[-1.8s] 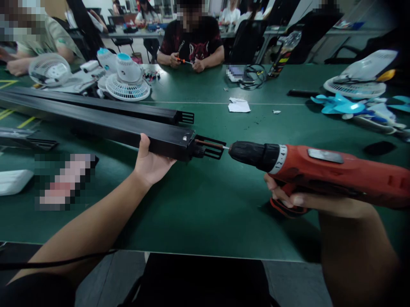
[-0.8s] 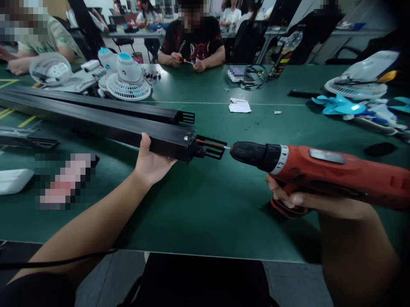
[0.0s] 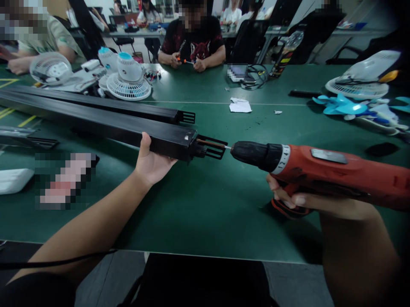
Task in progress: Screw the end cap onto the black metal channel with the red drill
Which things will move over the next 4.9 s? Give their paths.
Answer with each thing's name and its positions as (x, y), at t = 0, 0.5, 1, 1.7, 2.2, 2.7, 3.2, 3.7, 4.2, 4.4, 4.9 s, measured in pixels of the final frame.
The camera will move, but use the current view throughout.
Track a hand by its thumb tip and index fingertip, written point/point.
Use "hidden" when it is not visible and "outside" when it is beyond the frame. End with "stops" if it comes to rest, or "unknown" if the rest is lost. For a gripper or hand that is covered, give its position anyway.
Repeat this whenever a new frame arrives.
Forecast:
red cordless drill: (323, 173) (324, 176) (324, 174) (323, 175) (322, 176) (322, 174) (322, 173) (327, 170) (332, 166) (328, 163) (320, 166)

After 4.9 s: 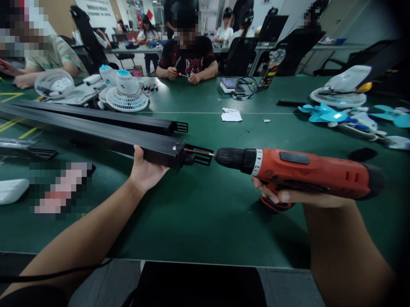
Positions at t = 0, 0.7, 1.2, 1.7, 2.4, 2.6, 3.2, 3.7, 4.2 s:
right hand: (274, 197)/(255, 187) (269, 197)/(254, 187) (265, 195)/(255, 187) (263, 195)/(254, 188) (262, 199)/(254, 189) stops

